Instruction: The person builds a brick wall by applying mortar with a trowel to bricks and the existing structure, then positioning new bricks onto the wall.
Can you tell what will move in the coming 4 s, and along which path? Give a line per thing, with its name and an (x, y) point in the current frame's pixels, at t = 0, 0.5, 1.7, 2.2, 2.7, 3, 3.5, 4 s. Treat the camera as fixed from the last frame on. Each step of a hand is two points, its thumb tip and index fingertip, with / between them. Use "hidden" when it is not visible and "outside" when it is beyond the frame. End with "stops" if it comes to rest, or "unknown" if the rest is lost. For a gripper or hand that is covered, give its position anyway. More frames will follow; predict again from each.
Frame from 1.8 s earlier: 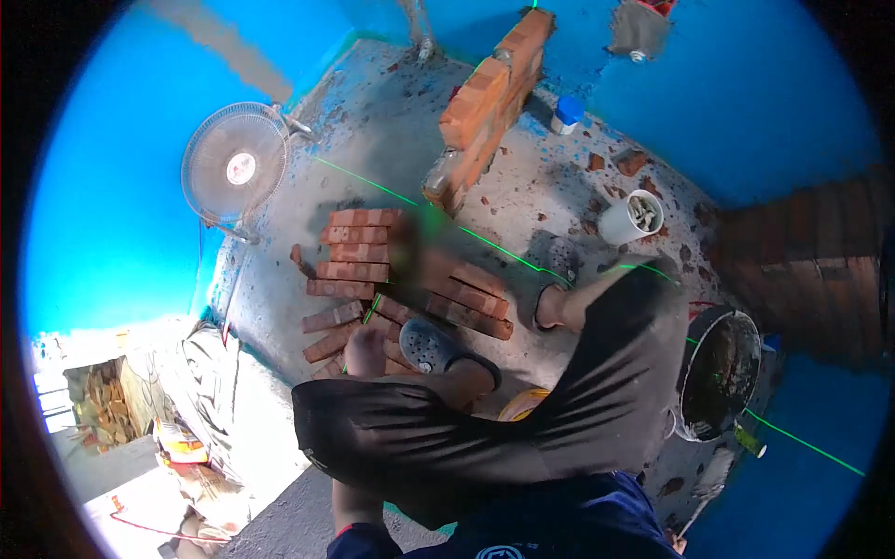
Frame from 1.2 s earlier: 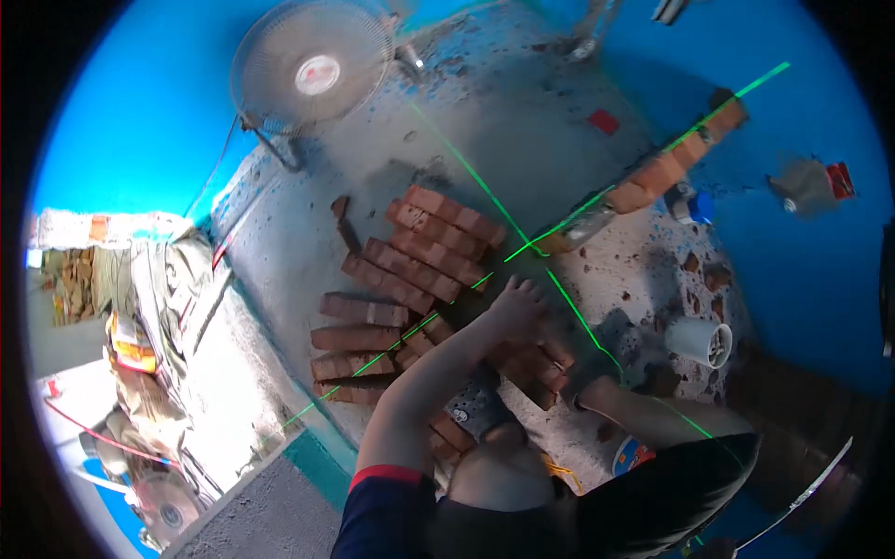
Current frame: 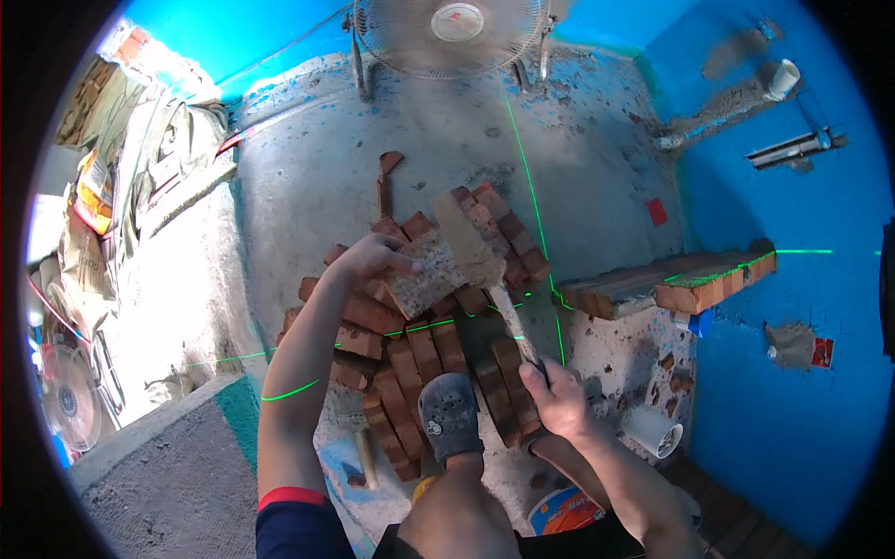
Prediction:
mortar-covered metal trowel: (482, 266) (518, 233) (784, 443) (781, 450) (780, 443) (778, 442) (777, 430) (773, 427)
red clay brick: (424, 274) (403, 289) (643, 289) (643, 289) (647, 292) (650, 296) (655, 297) (660, 295)
left hand: (417, 263)/(406, 254) (401, 291)/(394, 278) (628, 273)/(634, 249) (629, 270)/(634, 246) (630, 277)/(635, 244) (634, 287)/(639, 247) (636, 294)/(643, 244) (638, 296)/(644, 245)
right hand: (530, 366)/(537, 372) (541, 330)/(545, 356) (731, 488)/(699, 497) (731, 488)/(708, 497) (731, 487)/(706, 497) (732, 486)/(708, 498) (730, 483)/(704, 494) (726, 481)/(699, 492)

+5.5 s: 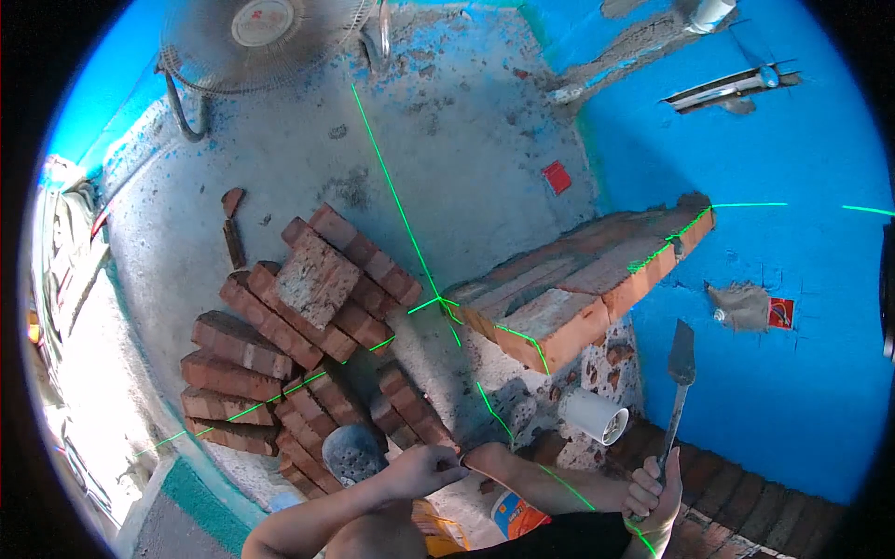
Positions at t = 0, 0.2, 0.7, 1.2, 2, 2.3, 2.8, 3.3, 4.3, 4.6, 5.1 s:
mortar-covered metal trowel: (681, 372) (677, 364) (674, 370) (660, 380) (706, 445) (625, 439) (546, 484) (712, 536) (570, 525) (588, 536) outside
red clay brick: (554, 328) (554, 328) (554, 328) (554, 328) (554, 328) (539, 308) (530, 299) (638, 410) outside outside (625, 558)
left hand: (469, 473)/(452, 475) (471, 460)/(459, 458) (496, 362)/(486, 326) (486, 352)/(486, 324) (544, 306)/(541, 274) (527, 307)/(519, 271) (526, 292)/(517, 255) (592, 401)/(646, 325) outside outside/(680, 556) outside/(649, 538)
right hand: (678, 453)/(658, 472) (678, 449)/(658, 467) (669, 457)/(648, 478) (651, 474)/(628, 498) (659, 517)/(630, 545) (572, 537)/(580, 512) (537, 538)/(539, 527) outside (563, 549)/(554, 552) outside outside

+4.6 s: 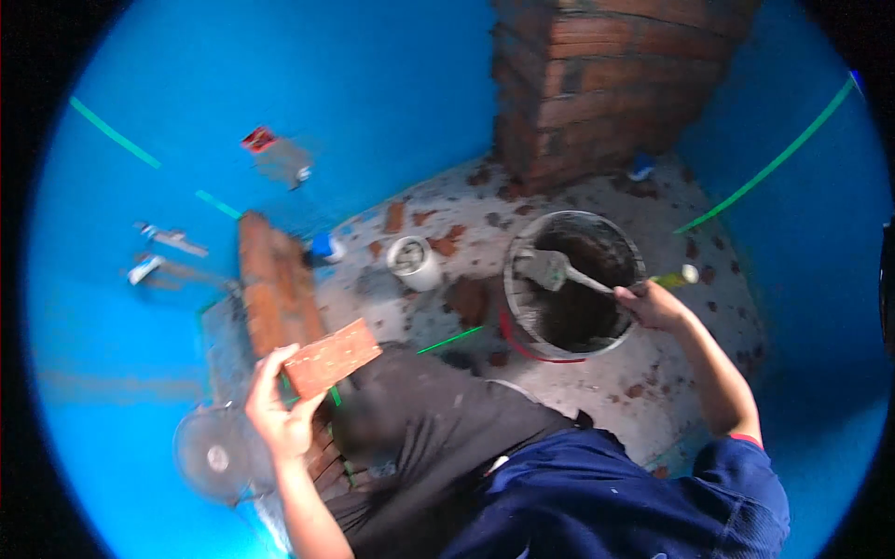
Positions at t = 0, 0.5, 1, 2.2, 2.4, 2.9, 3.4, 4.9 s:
mortar-covered metal trowel: (557, 271) (581, 282) (512, 290) (528, 282) (540, 262) (517, 267) (508, 264) (314, 420)
red clay brick: (331, 358) (453, 307) (462, 314) (250, 337) (251, 388) (282, 367) (283, 367) (292, 356)
left hand: (323, 393)/(291, 350) (425, 335)/(419, 278) (450, 333)/(437, 282) (245, 355)/(226, 336) (246, 391)/(238, 381) (281, 367)/(272, 365) (283, 366)/(274, 364) (296, 360)/(283, 358)
right hand: (616, 291)/(626, 315) (668, 331)/(670, 337) (630, 340)/(627, 305) (589, 359)/(583, 333) (595, 350)/(590, 324) (576, 350)/(568, 325) (563, 347)/(559, 325) (354, 410)/(366, 397)

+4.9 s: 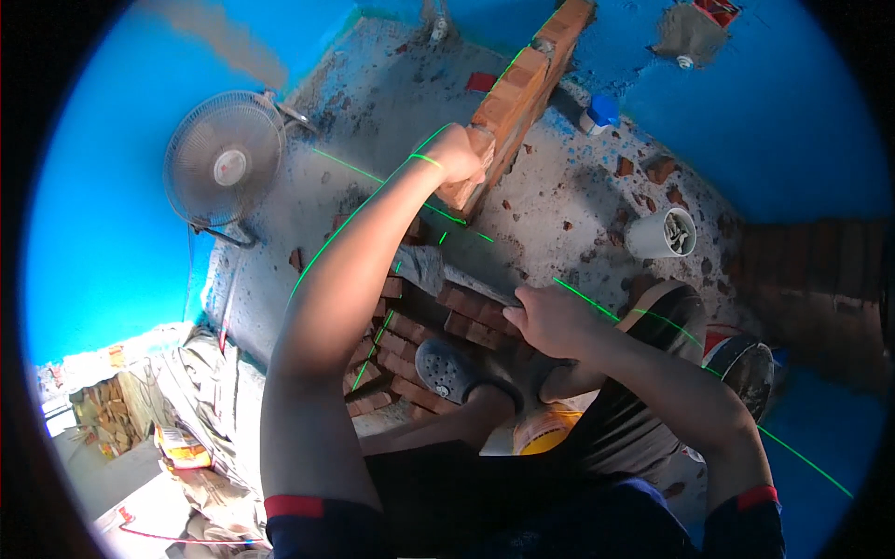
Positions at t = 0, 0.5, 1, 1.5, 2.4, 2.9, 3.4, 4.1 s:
mortar-covered metal trowel: (431, 268) (444, 225) (439, 222) (441, 227) (495, 262) (577, 219) (462, 270) (459, 249)
red clay brick: (468, 168) (469, 165) (463, 166) (461, 167) (448, 174) (460, 190) (469, 174) (469, 174)
left hand: (474, 180)/(449, 156) (479, 178)/(451, 149) (468, 176)/(443, 150) (461, 176)/(442, 154) (399, 170)/(388, 177) (453, 208)/(463, 217) (522, 134)/(499, 122) (512, 138)/(488, 128)
right hand: (509, 313)/(528, 308) (516, 271)/(534, 274) (508, 274)/(527, 268) (507, 276)/(523, 266) (589, 325)/(597, 314) (649, 337)/(653, 328) (560, 348)/(572, 326) (529, 284)/(546, 271)

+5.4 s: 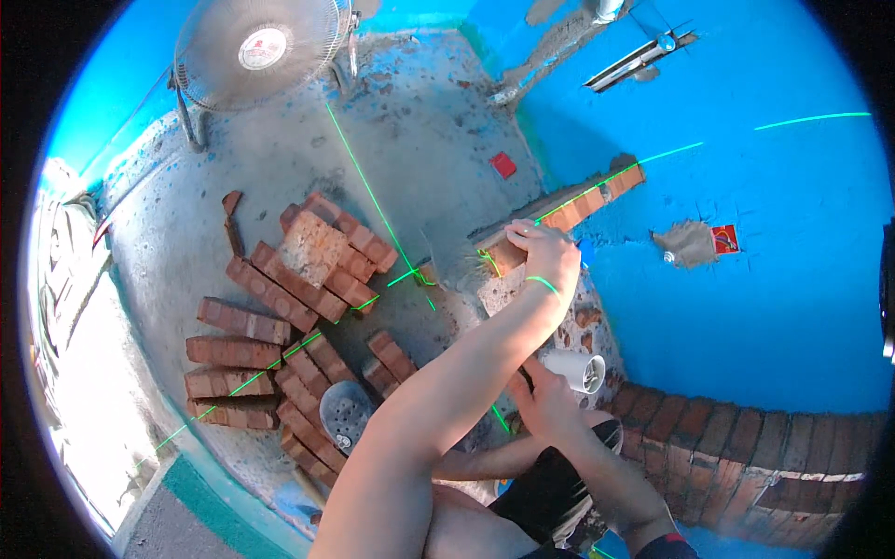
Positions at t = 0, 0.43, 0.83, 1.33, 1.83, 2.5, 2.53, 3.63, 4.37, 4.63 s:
mortar-covered metal trowel: (454, 298) (458, 276) (447, 310) (451, 305) (447, 300) (523, 357) (518, 354) (513, 279) (571, 257) (557, 238)
left hand: (546, 251)/(534, 227) (549, 248)/(534, 226) (549, 250)/(537, 226) (549, 250)/(537, 224) (549, 245)/(536, 222) (489, 237)/(463, 220) (489, 244)/(464, 226) (491, 259)/(488, 236) (491, 262)/(482, 228) (492, 267)/(484, 229)
right hand: (508, 380)/(513, 368) (506, 380)/(511, 368) (503, 373)/(503, 364) (508, 373)/(508, 360) (505, 380)/(507, 365) (485, 445)/(482, 455) (475, 437)/(473, 446) (442, 317)/(437, 327) (511, 270)/(509, 282) (511, 256)/(512, 268)

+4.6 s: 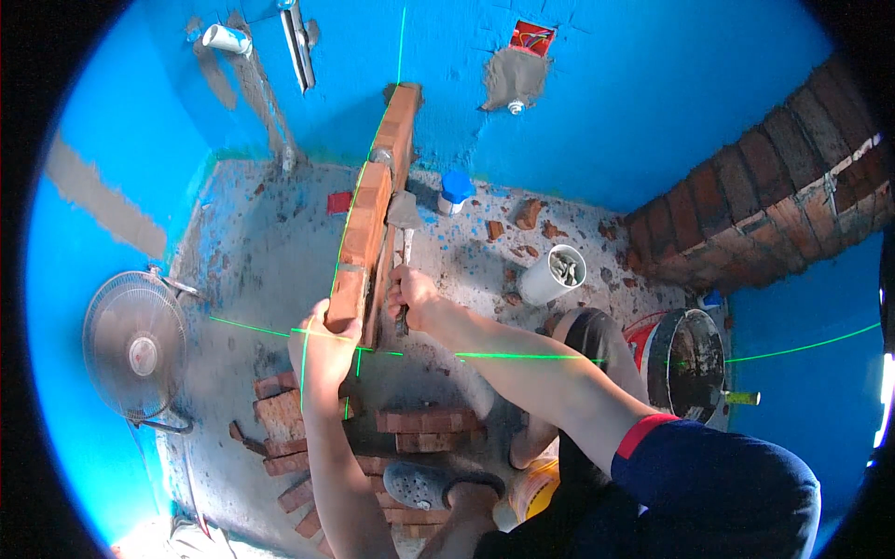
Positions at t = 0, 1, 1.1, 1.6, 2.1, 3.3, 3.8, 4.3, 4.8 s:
mortar-covered metal trowel: (406, 219) (452, 156) (513, 139) (758, 337) (687, 229) (373, 155) (376, 155) (379, 165) (437, 201)
red clay brick: (345, 299) (348, 297) (343, 300) (350, 315) (348, 257) (363, 243) stops
left hand: (361, 322)/(333, 302) (360, 320)/(325, 300) (360, 322)/(323, 304) (337, 371)/(314, 367) (354, 259)/(332, 251) (373, 254)/(351, 238) (378, 255)/(347, 238) stops
right hand: (392, 273)/(401, 281) (454, 255)/(464, 261) (531, 256)/(541, 264) (732, 412)/(725, 420) (714, 321)/(709, 324) (466, 182)/(444, 163) (470, 202)/(453, 177) (468, 214)/(458, 191) (469, 241)/(473, 268)

